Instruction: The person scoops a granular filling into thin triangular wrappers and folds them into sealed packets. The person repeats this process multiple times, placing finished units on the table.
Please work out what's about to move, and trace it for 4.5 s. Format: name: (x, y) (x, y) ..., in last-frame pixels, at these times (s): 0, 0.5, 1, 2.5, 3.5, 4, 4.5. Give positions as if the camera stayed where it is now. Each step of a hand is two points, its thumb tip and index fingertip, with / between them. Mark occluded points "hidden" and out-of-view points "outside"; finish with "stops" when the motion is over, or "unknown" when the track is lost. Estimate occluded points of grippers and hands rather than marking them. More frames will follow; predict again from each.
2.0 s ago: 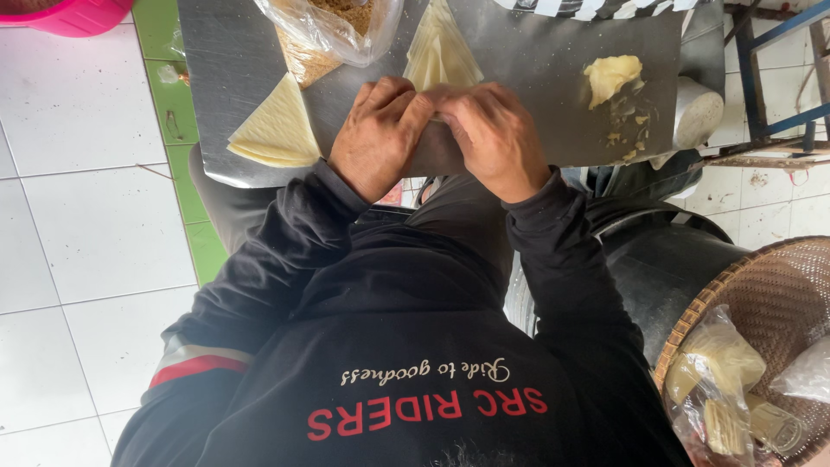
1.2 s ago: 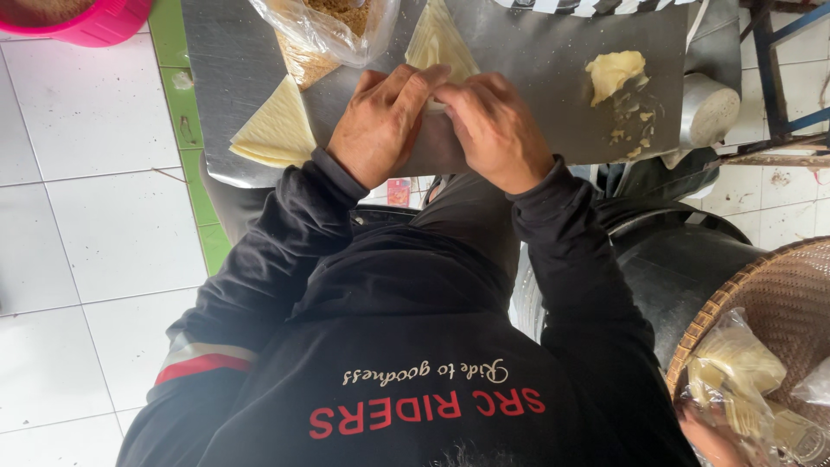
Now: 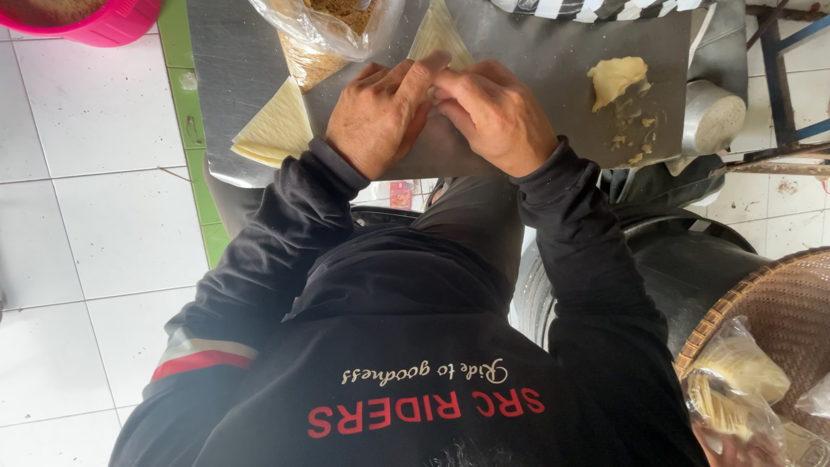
thin triangular pastry wrapper: (438, 54) (444, 44) (443, 36) (443, 35) (437, 25) (430, 21) (434, 35)
left hand: (425, 102)/(441, 53) (423, 94)/(441, 41) (422, 83)/(435, 29) (426, 79)/(431, 13) (427, 62)/outside (420, 66)/(414, 15) (412, 125)/(412, 97)
right hand: (441, 106)/(434, 79) (447, 100)/(441, 70) (446, 90)/(439, 51) (448, 83)/(431, 42) (447, 75)/(430, 33) (447, 65)/(425, 17) (448, 60)/(422, 34)

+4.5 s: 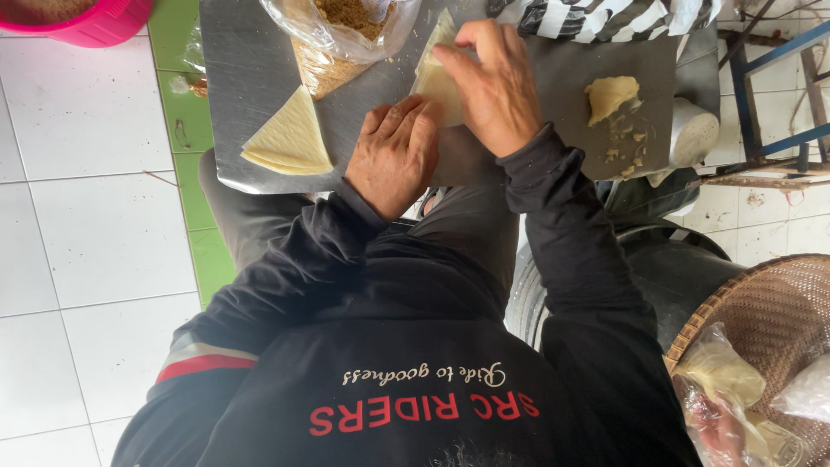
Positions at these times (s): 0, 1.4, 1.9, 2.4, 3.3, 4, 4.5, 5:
small plastic spoon with label: hidden (383, 1) (383, 1) (383, 1) outside outside (434, 22) (451, 103)
left hand: (428, 134)/(431, 107) (439, 145)/(434, 125) (445, 151)/(440, 130) (443, 154)/(436, 137) (440, 150)/(432, 128) (443, 150)/(435, 128) (416, 126)/(414, 104) (419, 132)/(422, 96)

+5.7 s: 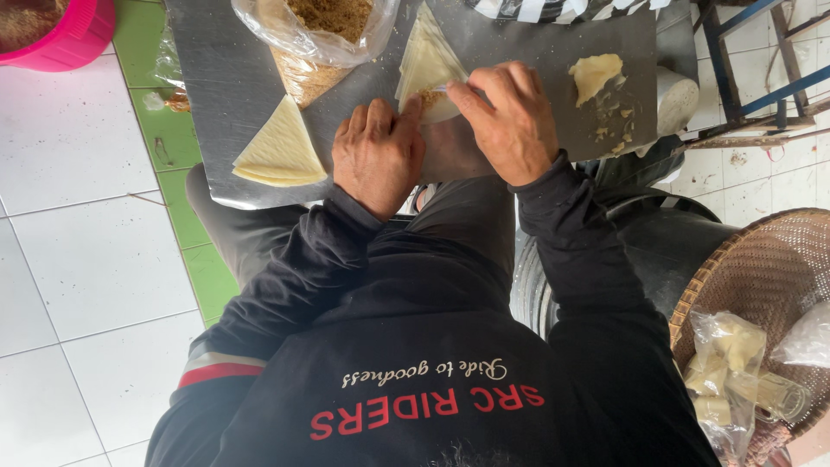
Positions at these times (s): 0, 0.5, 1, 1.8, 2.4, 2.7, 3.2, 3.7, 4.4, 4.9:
thin triangular pastry wrapper: (427, 75) (427, 75) (427, 75) (427, 75) (433, 72) (434, 73) (432, 64) (432, 59) (426, 58) (424, 54)
small plastic spoon with label: (441, 90) (459, 76) (423, 47) outside stops
left hand: (411, 128)/(416, 95) (413, 123)/(412, 98) (403, 124)/(404, 105) (492, 246)/(505, 207) (408, 115)/(405, 106) (412, 109)/(409, 102) (430, 110)/(428, 100) (420, 112)/(428, 99) (420, 80)/(425, 72) (421, 68)/(425, 54)
right hand: (473, 98)/(453, 82) (476, 78)/(467, 57) unknown

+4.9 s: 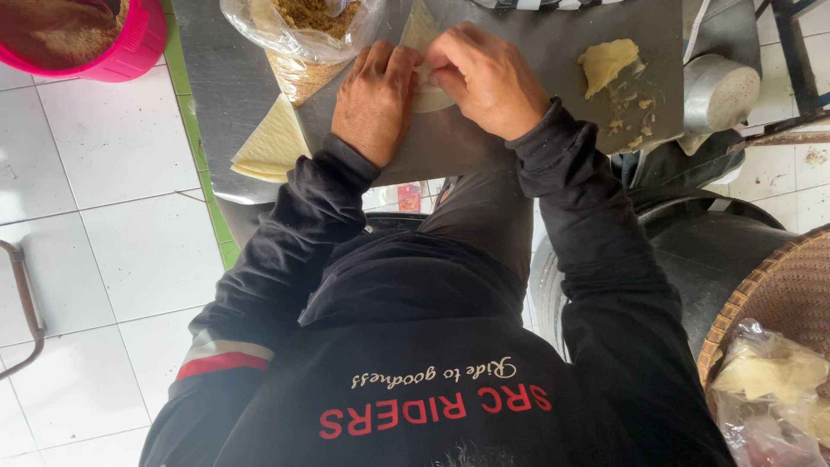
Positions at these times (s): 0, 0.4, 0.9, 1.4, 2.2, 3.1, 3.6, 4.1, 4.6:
thin triangular pastry wrapper: (423, 60) (420, 55) (422, 56) (420, 54) (417, 55) (407, 47) (415, 46) stops
right hand: (435, 74)/(437, 59) (436, 85)/(431, 62) (435, 81)/(430, 65) (437, 81)/(434, 64) (435, 80)/(426, 58) (428, 73)/(404, 38) (431, 72)/(408, 28) (430, 67)/(405, 19) (431, 60)/(404, 14)

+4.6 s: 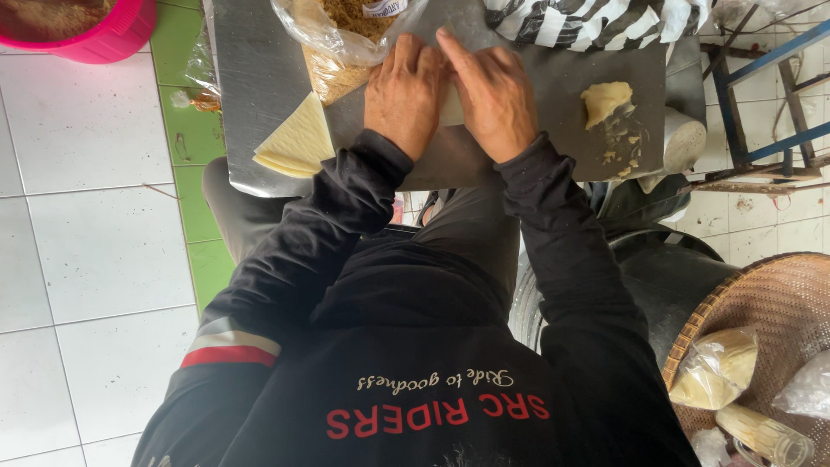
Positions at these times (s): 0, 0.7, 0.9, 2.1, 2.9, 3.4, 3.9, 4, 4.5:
thin triangular pastry wrapper: (447, 54) (445, 49) (446, 49) outside (443, 100) (449, 106) hidden hidden hidden
left hand: (436, 78)/(435, 63) (445, 130)/(439, 104) (445, 130)/(438, 103) (449, 136)/(449, 104) (447, 118)/(442, 105) (443, 129)/(436, 105) (454, 173)/(449, 148) (457, 179)/(455, 158) (473, 191)/(469, 179)
right hand: (457, 75)/(445, 29) (455, 68)/(437, 36) (455, 63)/(440, 41) outside (460, 114)/(478, 61) (458, 114)/(483, 80) outside outside (492, 96)/(506, 101)

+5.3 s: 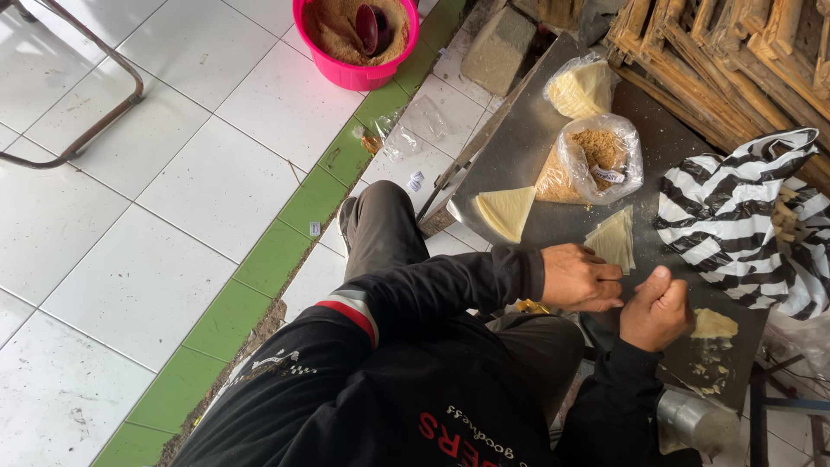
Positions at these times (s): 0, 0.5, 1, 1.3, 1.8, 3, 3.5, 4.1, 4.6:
left hand: (615, 309)/(610, 290) (614, 302)/(610, 279) (615, 301)/(612, 279) (615, 301)/(612, 278) (616, 301)/(612, 279) (618, 296)/(613, 276) (618, 291)/(615, 273) (613, 293)/(613, 277) (614, 296)/(606, 284)
right hand: (659, 269)/(651, 288) (632, 263)/(642, 278) (635, 264)/(642, 269) (638, 264)/(643, 272) (651, 268)/(651, 258) (658, 269)/(652, 258) (650, 268)/(653, 268) (635, 269)/(642, 267) (627, 266)/(635, 285)

